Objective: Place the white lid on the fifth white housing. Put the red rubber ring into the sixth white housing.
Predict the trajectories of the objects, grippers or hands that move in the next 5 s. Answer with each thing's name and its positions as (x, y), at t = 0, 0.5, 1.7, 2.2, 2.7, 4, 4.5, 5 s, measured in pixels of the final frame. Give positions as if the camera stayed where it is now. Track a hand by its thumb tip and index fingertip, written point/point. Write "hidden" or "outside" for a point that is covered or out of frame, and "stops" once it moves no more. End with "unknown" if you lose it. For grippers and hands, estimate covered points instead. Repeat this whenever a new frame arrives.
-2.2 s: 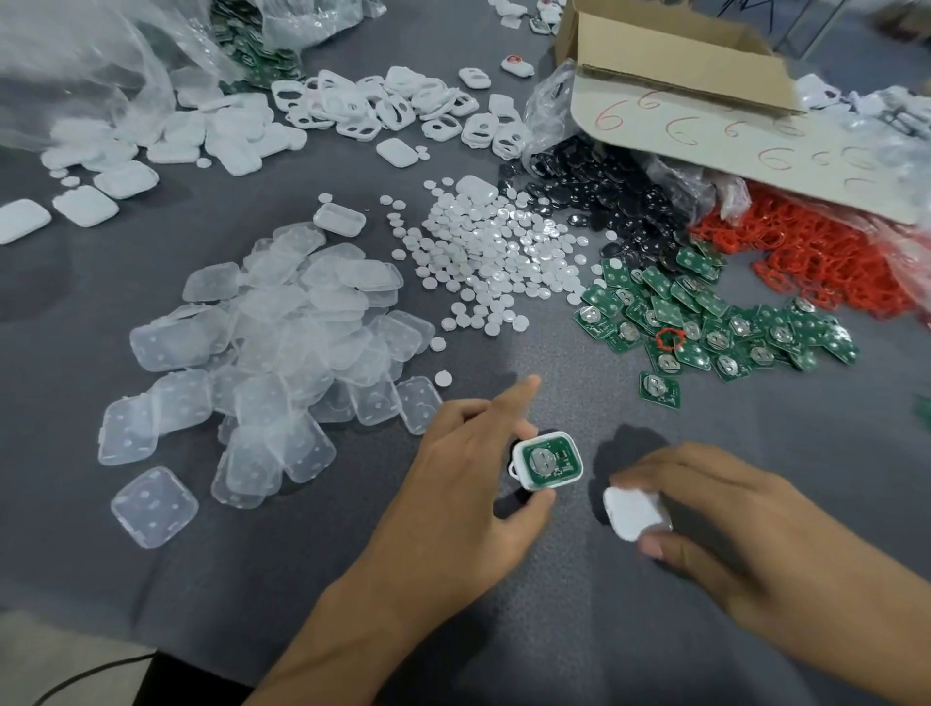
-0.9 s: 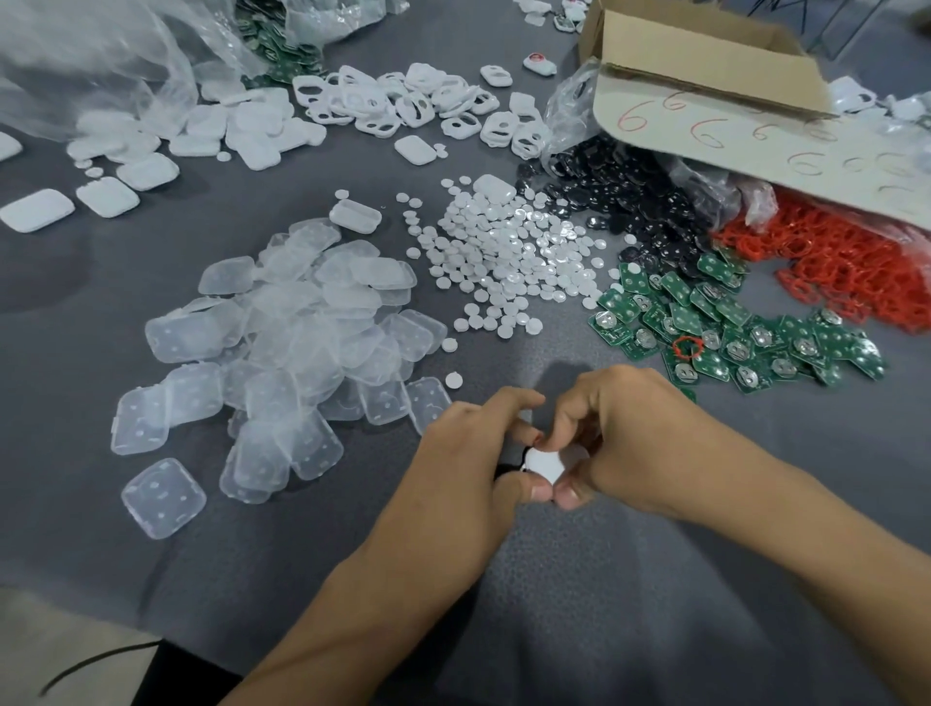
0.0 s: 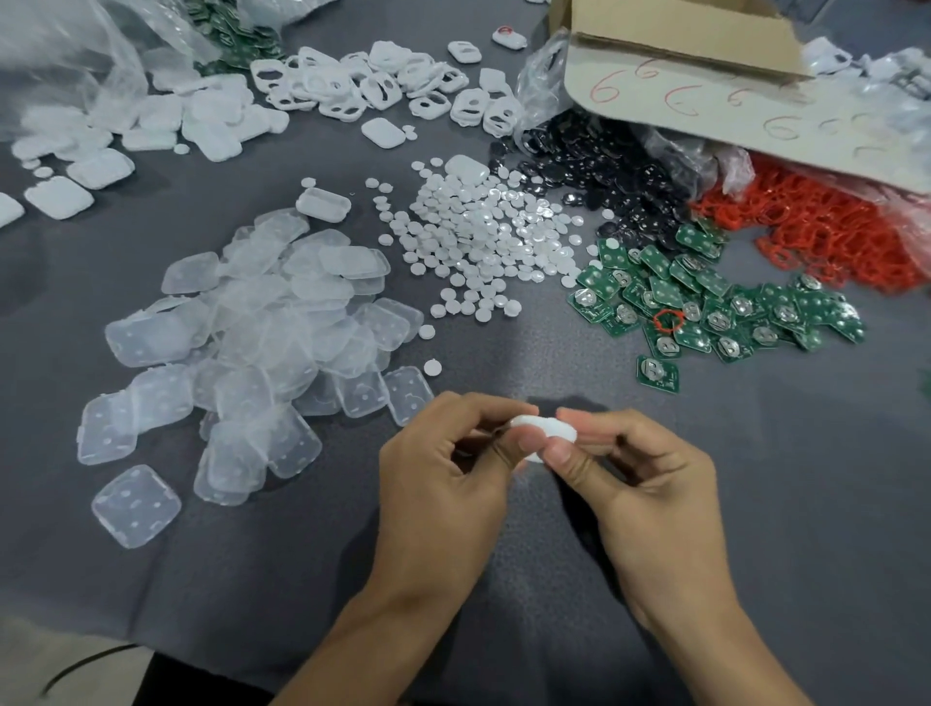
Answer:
white housing with circuit board fitted: (543, 435) (651, 442) hidden hidden hidden outside stops
white housing with two holes: hidden hidden hidden hidden (466, 83) (539, 490) (547, 492) (547, 492)
red rubber ring: (668, 320) (668, 320) hidden hidden hidden hidden hidden (682, 300)
left hand: (547, 424)/(542, 411) (631, 485)/(649, 442) (687, 296)/(708, 287) unknown
right hand: (546, 451)/(556, 425) (663, 448)/(673, 423) unknown

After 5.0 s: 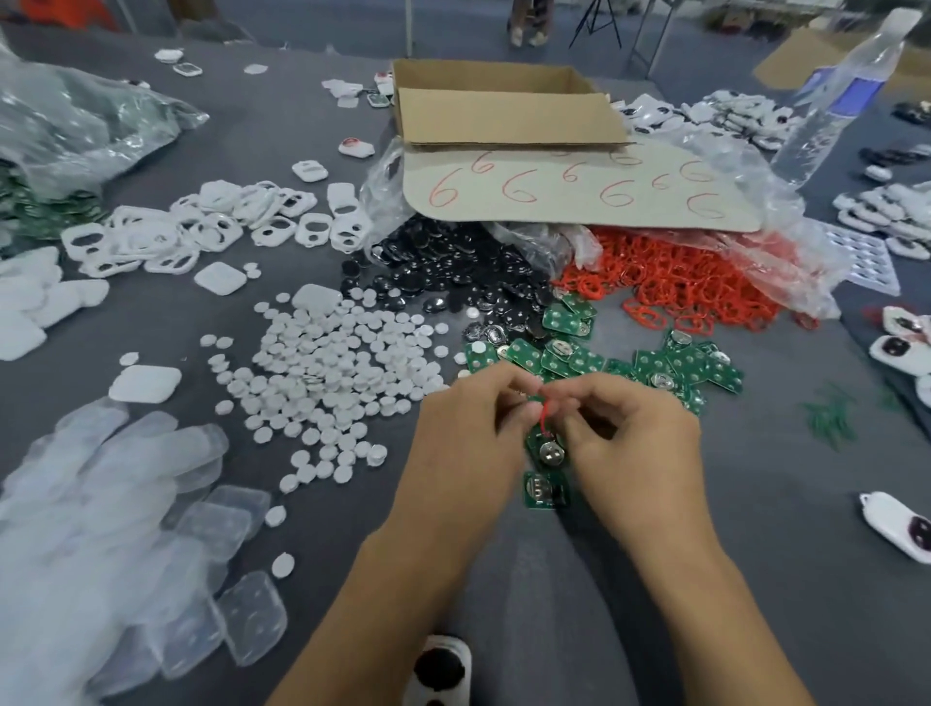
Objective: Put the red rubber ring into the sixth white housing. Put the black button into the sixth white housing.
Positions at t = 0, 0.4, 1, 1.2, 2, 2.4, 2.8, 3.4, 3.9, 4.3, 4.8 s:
white housing with two holes: (439, 677) (439, 677) (439, 677) (439, 677) (439, 677) (441, 681) (437, 687) (430, 698) (392, 664) outside hidden
red rubber ring: (545, 413) (461, 530) (415, 646) (416, 644) (504, 644) (434, 680) (434, 666) (428, 657) (386, 643) (403, 666) hidden
left hand: (532, 405)/(545, 394) (465, 545)/(472, 522) (397, 647)/(405, 615) (400, 661)/(413, 613) outside/(434, 576) outside/(432, 565) outside/(434, 571) outside/(432, 622) (427, 689)/(390, 604) outside/(432, 616) (424, 296)/(434, 294)
right hand: (558, 410)/(538, 395) (469, 541)/(466, 534) (415, 679)/(405, 671) (430, 667)/(407, 663) (507, 668)/(490, 630) outside/(420, 690) (439, 681)/(419, 674) outside/(447, 647) (429, 676)/(402, 639) (422, 667)/(409, 662) (451, 306)/(434, 301)

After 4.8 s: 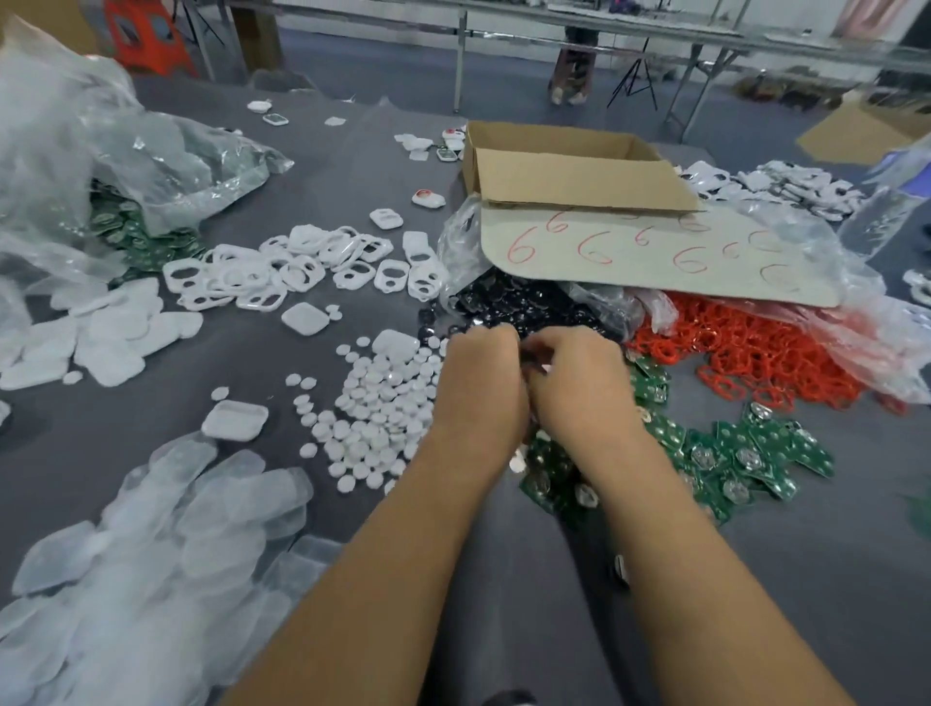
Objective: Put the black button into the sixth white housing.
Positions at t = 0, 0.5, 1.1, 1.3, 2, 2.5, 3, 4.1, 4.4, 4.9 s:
left hand: (508, 351)/(515, 349) (502, 335)/(516, 323) outside/(570, 696) outside outside/(493, 652) outside/(501, 664) outside outside outside outside/(512, 700)
right hand: (534, 363)/(516, 357) (535, 357)/(526, 344) outside/(570, 669) outside outside outside outside outside outside (423, 522)/(416, 507)

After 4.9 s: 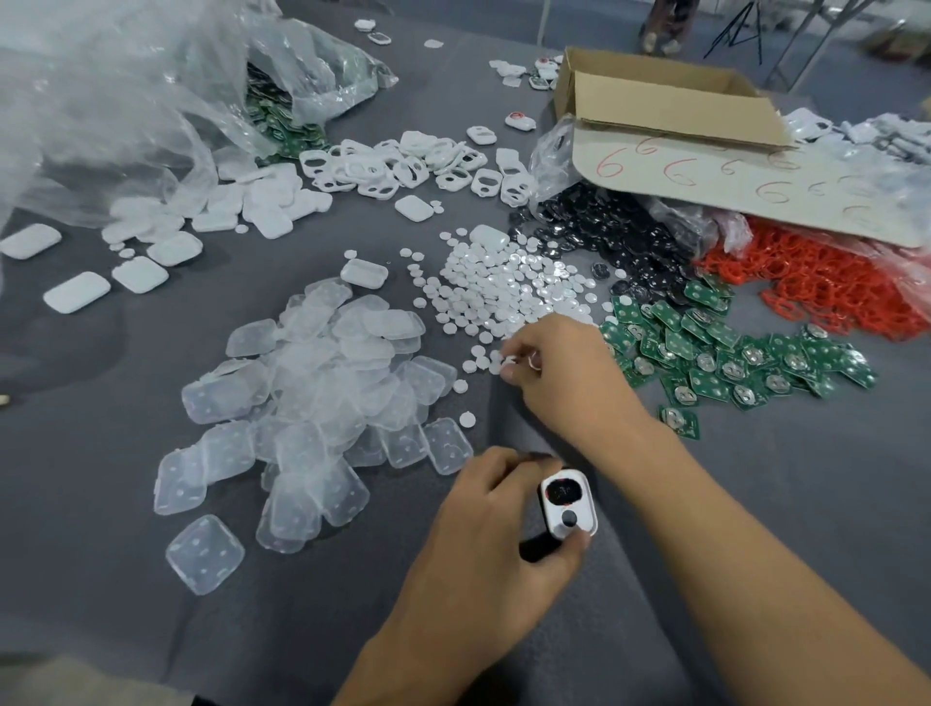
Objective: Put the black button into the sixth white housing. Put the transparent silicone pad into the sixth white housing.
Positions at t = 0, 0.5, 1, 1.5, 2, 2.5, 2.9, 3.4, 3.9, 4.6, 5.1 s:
small white round button: hidden hidden (639, 481) (642, 473) (650, 487) (644, 498) (638, 508) (574, 512) stops
right hand: (508, 364)/(502, 354) (596, 409)/(596, 406) (620, 485)/(629, 479) (638, 485)/(629, 461) (630, 490)/(644, 487) (662, 490)/(634, 501) (637, 514)/(636, 512) (584, 516)/(574, 519) (569, 505)/(593, 497) (586, 515)/(582, 506) (646, 433)/(673, 404)

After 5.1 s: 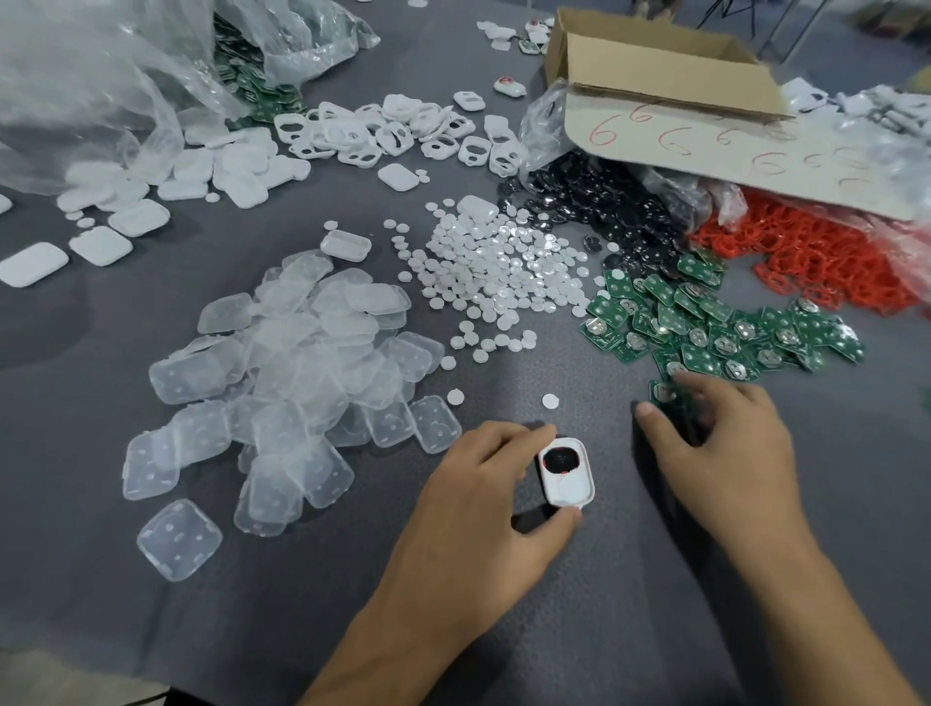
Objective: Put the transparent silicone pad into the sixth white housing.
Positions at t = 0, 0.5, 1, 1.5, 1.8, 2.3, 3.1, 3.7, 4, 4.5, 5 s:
white housing with two holes: (566, 473) hidden hidden hidden (585, 485) (585, 485) (575, 479) (564, 477) (562, 480) (562, 480) (574, 483)
transparent silicone pad: (433, 424) (433, 419) (449, 401) (516, 432) (546, 443) (601, 442) (562, 470) (555, 470) (550, 473) (550, 474) (563, 477)
left hand: (578, 511)/(564, 427) (405, 426)/(413, 406) (408, 418)/(410, 413) (511, 451)/(503, 421) (546, 469)/(534, 419) (606, 519)/(555, 402) (599, 527)/(566, 422) (577, 515)/(549, 477) (585, 519)/(547, 476) (593, 524)/(542, 467) (598, 534)/(548, 468)
right hand: (639, 409)/(667, 380) (417, 414)/(416, 398) (449, 437)/(459, 442) (524, 450)/(542, 432) (558, 456)/(571, 416) (606, 437)/(603, 439) (569, 471)/(588, 447) (576, 493)/(569, 463) (573, 478)/(578, 470) (577, 477)/(553, 460) (553, 491)/(539, 471)

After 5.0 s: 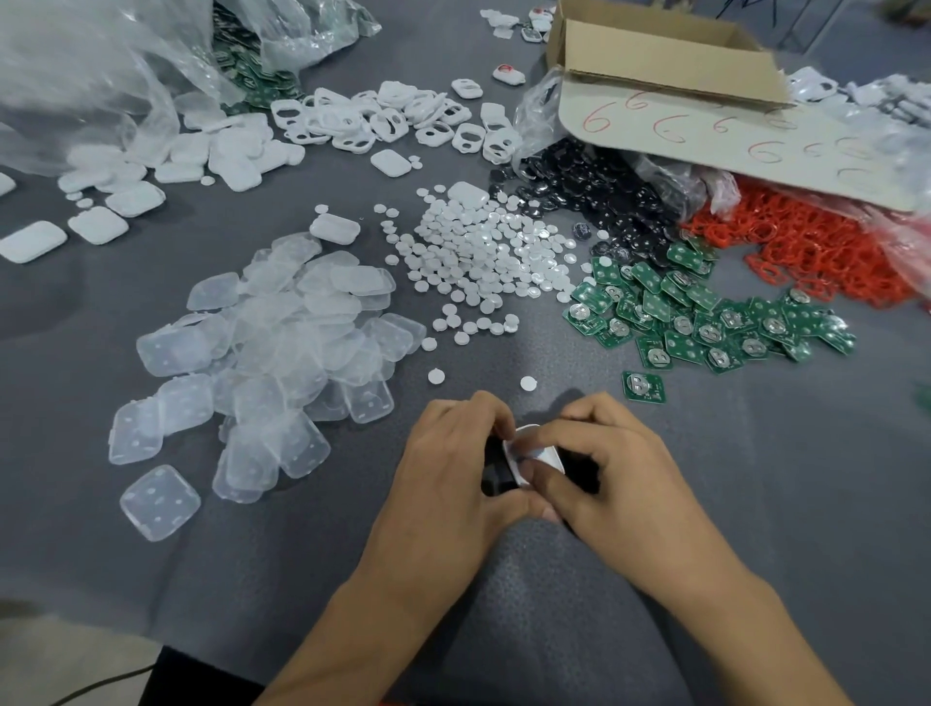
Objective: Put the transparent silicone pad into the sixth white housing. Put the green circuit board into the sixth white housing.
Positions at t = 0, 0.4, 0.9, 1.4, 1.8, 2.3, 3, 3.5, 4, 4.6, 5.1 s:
green circuit board: (643, 386) (640, 384) (586, 446) (546, 457) stops
left hand: (565, 512)/(517, 446) (569, 513)/(523, 447) (573, 511)/(533, 437) (561, 511)/(531, 437) (547, 501)/(529, 437) (556, 511)/(532, 436) (561, 503)/(534, 435) (562, 500)/(534, 436) stops
right hand: (524, 469)/(510, 449) (621, 392)/(640, 372) (584, 481)/(584, 419) (552, 490)/(545, 456) (555, 496)/(552, 443) (549, 493)/(554, 437) (557, 486)/(560, 442) (559, 478)/(555, 451) stops

